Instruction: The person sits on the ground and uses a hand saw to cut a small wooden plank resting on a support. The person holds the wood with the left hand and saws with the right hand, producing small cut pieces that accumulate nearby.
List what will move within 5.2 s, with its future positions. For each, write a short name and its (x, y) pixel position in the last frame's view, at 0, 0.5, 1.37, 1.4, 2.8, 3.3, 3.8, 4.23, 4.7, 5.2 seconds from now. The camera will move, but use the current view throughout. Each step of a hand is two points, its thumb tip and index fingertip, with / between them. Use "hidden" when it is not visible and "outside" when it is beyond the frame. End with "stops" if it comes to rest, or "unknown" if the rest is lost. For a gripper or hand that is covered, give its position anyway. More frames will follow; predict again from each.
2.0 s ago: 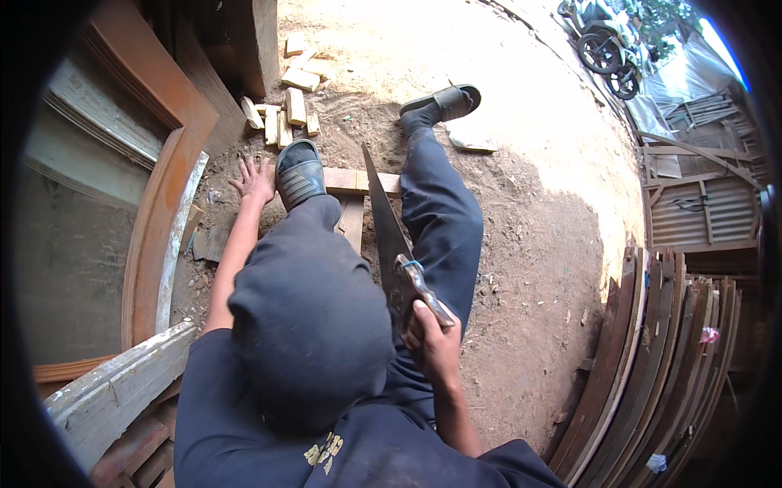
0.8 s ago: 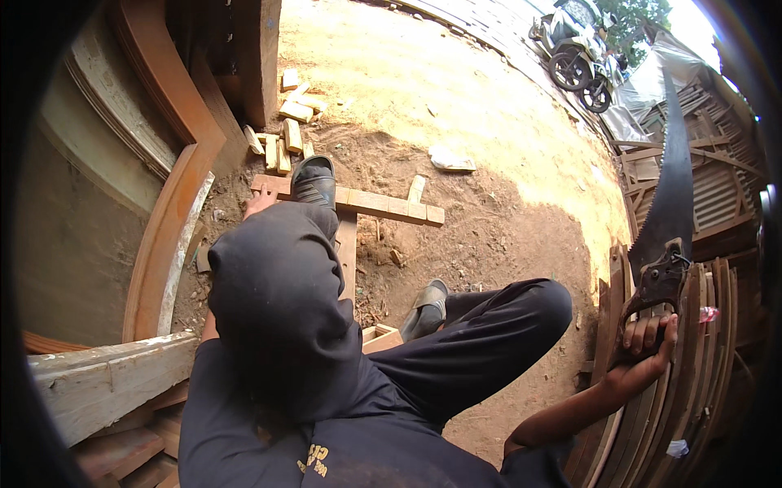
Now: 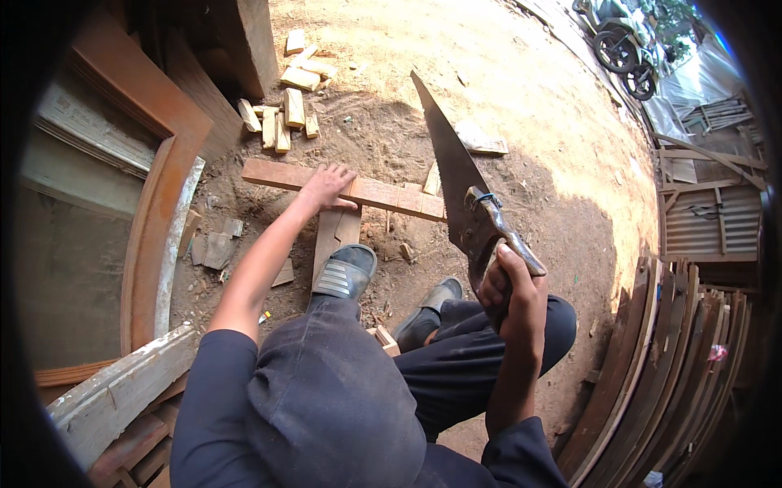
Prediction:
hand saw: (467, 195) (444, 182) (407, 199) (405, 201) (378, 227) (369, 216) (369, 217) (367, 212) (369, 213) (365, 227)
reddish wooden plank with cut marks: (349, 188) (347, 175) (344, 171) (344, 171) (356, 173) (354, 173) (365, 170) (371, 171) (376, 171) (369, 168)
left hand: (355, 207)/(355, 171) (355, 208)/(348, 177) (363, 207)/(339, 181) (363, 206)/(340, 181) (362, 214)/(341, 182) (358, 215)/(339, 185) (355, 214)/(340, 183) (353, 212)/(339, 185) (353, 209)/(337, 184) (349, 209)/(332, 184)
right hand: (501, 248)/(505, 259) (470, 220)/(473, 232) (425, 242)/(428, 255) (424, 245)/(427, 258) (388, 279)/(394, 294) (379, 279)/(386, 296) (372, 270)/(379, 285) (370, 269)/(376, 285) (372, 265)/(376, 282) (366, 277)/(372, 293)

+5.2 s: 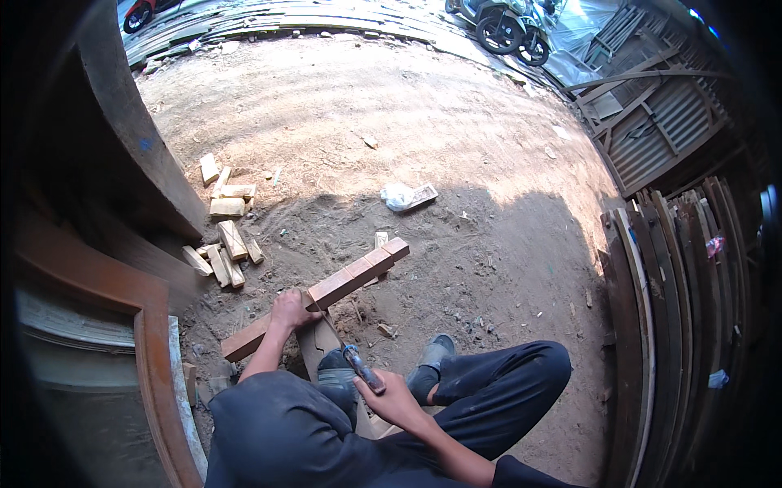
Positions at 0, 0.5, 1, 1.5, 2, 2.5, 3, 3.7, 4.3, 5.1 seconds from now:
hand saw: (338, 338) (345, 344) (353, 351) (351, 349) (346, 351) (353, 354) (360, 366) (396, 377) (396, 363) (389, 371)
reddish wooden plank with cut marks: (318, 296) (317, 297) (318, 293) (320, 295) (322, 297) (323, 294) (324, 307) (358, 327) (343, 322) (342, 327)
left hand: (320, 315)/(296, 297) (322, 314)/(298, 296) (323, 312)/(296, 296) (322, 312)/(299, 297) (322, 317)/(300, 296) (325, 314)/(300, 297) (330, 322)/(304, 297) (369, 338)/(341, 324) (349, 340)/(332, 324) (353, 341)/(337, 321)
right hand: (358, 380)/(369, 389) (372, 394)/(381, 401) (377, 395)/(389, 405) (376, 399)/(390, 410) (369, 400)/(384, 410) (375, 410)/(389, 419) (389, 416)/(402, 426) (418, 426)/(430, 435) (414, 412)/(429, 424) (421, 429)/(419, 423)

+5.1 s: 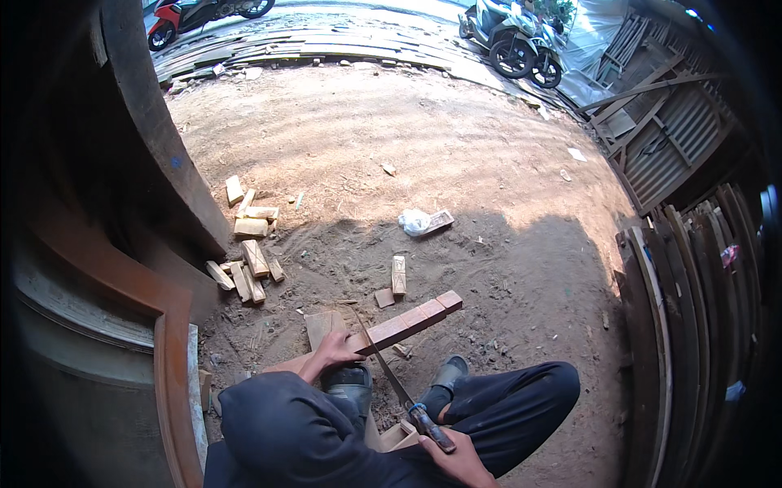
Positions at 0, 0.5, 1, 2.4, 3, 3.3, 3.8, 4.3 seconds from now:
right hand: (422, 439)/(422, 434) (425, 433)/(431, 441) (422, 414)/(429, 424) (425, 420)/(432, 430) (419, 437)/(426, 443) (405, 413)/(416, 407) (392, 435)/(410, 436) (390, 428)/(407, 432)

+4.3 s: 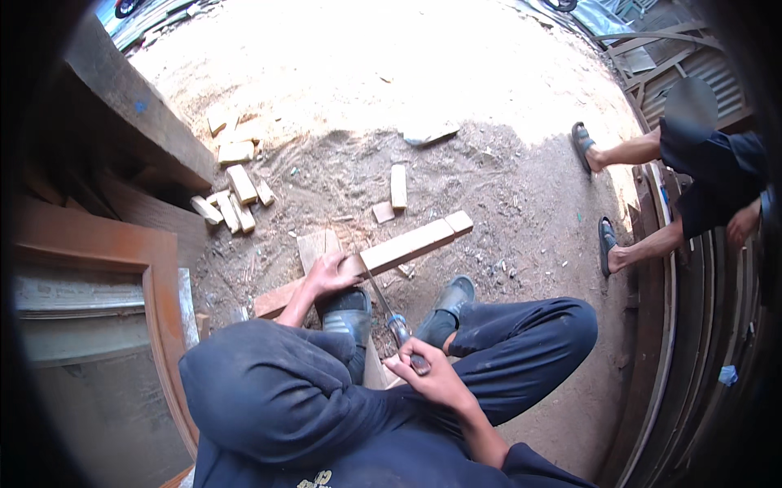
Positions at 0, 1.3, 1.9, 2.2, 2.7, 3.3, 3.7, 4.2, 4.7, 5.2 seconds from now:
hand saw: (384, 305) (376, 299) (390, 310) (388, 311) (374, 286) (371, 303) (369, 293) (375, 302) stops
reddish wooden plank with cut marks: (360, 265) (359, 262) (357, 269) (360, 265) (350, 252) (345, 250) (343, 252) (343, 263) stops
left hand: (358, 280)/(347, 259) (351, 276)/(335, 259) (356, 281)/(344, 259) (350, 279)/(339, 255) (339, 269)/(332, 244) (344, 269)/(326, 237) (349, 268)/(328, 240) (304, 275)/(300, 277) stops
right hand: (389, 363)/(407, 368) (368, 340)/(380, 346) (395, 355)/(404, 359) (385, 355)/(398, 360) (373, 332)/(380, 338) (380, 361)/(389, 364) (381, 349)/(388, 352) (389, 356)/(396, 356) (380, 358)/(389, 358) (388, 373)/(399, 373)

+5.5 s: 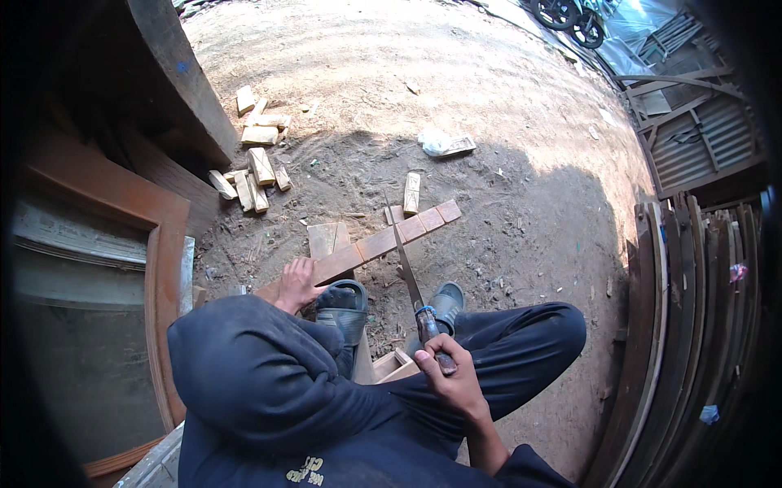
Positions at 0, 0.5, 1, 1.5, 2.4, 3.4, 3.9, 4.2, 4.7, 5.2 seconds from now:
hand saw: (413, 289) (416, 297) (421, 296) (397, 301) (398, 301) (391, 312) (389, 310) (390, 307) (392, 299) (381, 295)
reddish wooden plank with cut marks: (356, 254) (364, 283) stops
left hand: (328, 284)/(312, 263) (320, 300)/(320, 278) (308, 263)/(299, 270) (305, 270)/(290, 282) (304, 271)/(290, 281) (304, 272)/(291, 282) (303, 269)/(291, 280) (304, 271)/(291, 287) stops
right hand: (418, 355)/(427, 361) (418, 351)/(426, 356) (422, 349)/(426, 355) (407, 349)/(412, 338) (412, 352)/(420, 329) (414, 365)/(420, 340) (410, 354)/(415, 331) (417, 350)/(419, 327) (428, 333)/(426, 310) (398, 350)/(403, 339)

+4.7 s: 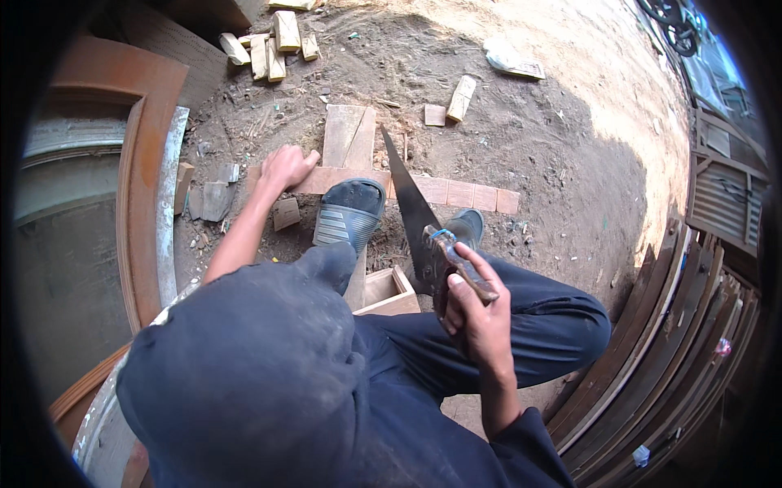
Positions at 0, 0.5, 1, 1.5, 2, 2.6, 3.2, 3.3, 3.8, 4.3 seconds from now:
hand saw: (419, 222) (409, 214) (411, 236) (412, 236) (418, 230) (502, 196) (479, 205) stops
right hand: (453, 280)/(456, 247) (411, 293)/(422, 280) (407, 325)/(423, 322) (416, 324)/(430, 320) (416, 319)/(429, 316) (516, 264)/(510, 271) (499, 249)/(492, 261) (503, 247)/(497, 261) (505, 245)/(497, 258) (510, 251)/(502, 265)

